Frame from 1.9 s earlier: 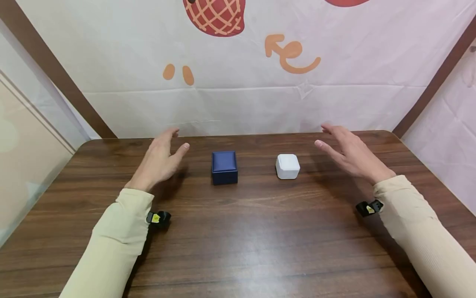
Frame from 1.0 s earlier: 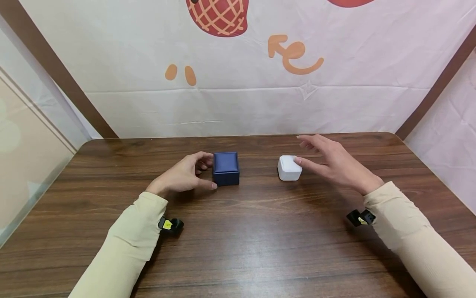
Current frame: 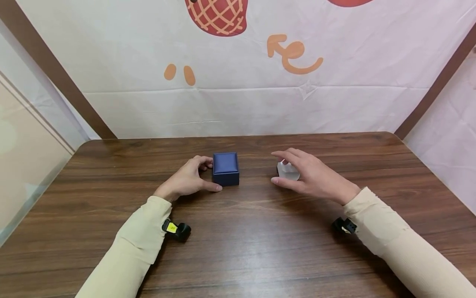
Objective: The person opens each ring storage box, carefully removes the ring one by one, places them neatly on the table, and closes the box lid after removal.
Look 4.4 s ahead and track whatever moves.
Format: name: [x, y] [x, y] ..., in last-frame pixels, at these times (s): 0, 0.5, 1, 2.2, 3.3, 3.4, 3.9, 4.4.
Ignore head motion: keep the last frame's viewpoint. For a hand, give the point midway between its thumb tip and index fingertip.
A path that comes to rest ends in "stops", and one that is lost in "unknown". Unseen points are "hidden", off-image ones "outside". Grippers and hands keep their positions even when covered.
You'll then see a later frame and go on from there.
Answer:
right hand: [263, 168] [236, 167] [224, 165] [224, 156] [224, 151] [226, 154] [222, 169] [220, 172]

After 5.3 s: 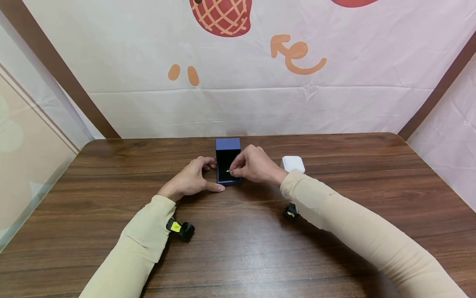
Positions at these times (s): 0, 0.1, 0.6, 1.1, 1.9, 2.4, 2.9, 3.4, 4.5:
thin metal ring: [229, 171] [229, 171] [229, 172] [229, 171] [229, 171] [232, 174] [233, 196] [232, 202] [233, 202]
right hand: [221, 172] [221, 172] [221, 172] [221, 171] [222, 172] [226, 175] [227, 197] [225, 204] [232, 161]

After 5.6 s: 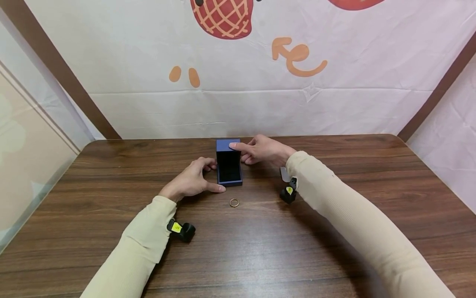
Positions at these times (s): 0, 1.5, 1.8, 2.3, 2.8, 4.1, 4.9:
white ring box: [286, 174] [286, 174] [286, 174] [286, 174] [286, 174] [296, 171] [297, 171]
left hand: [212, 177] [212, 176] [212, 176] [212, 176] [212, 174] [262, 164] [280, 167]
right hand: [225, 151] [226, 170] [226, 170] [248, 155] [284, 155] [286, 172] [287, 174]

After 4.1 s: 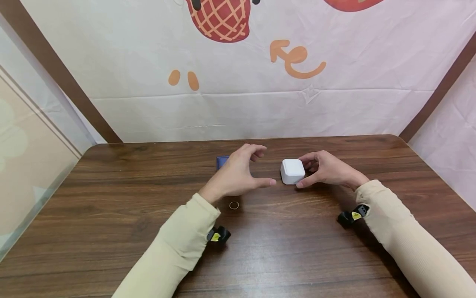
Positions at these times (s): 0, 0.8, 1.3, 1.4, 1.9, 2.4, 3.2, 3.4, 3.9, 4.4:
left hand: [261, 165] [279, 169] [281, 173] [281, 172] [283, 166] [280, 161] [274, 157] [274, 162] [279, 172] [282, 172]

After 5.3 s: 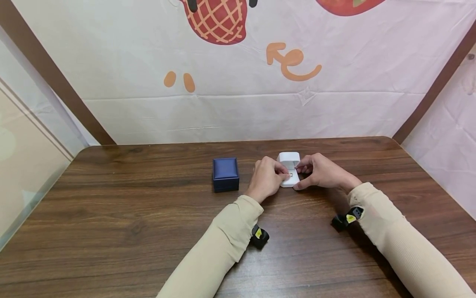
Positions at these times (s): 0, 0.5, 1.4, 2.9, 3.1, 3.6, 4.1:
thin metal ring: [290, 175] [289, 174] [290, 190] [297, 206] stops
left hand: [279, 174] [278, 175] [277, 192] [286, 204] [285, 205] [280, 181] [274, 161]

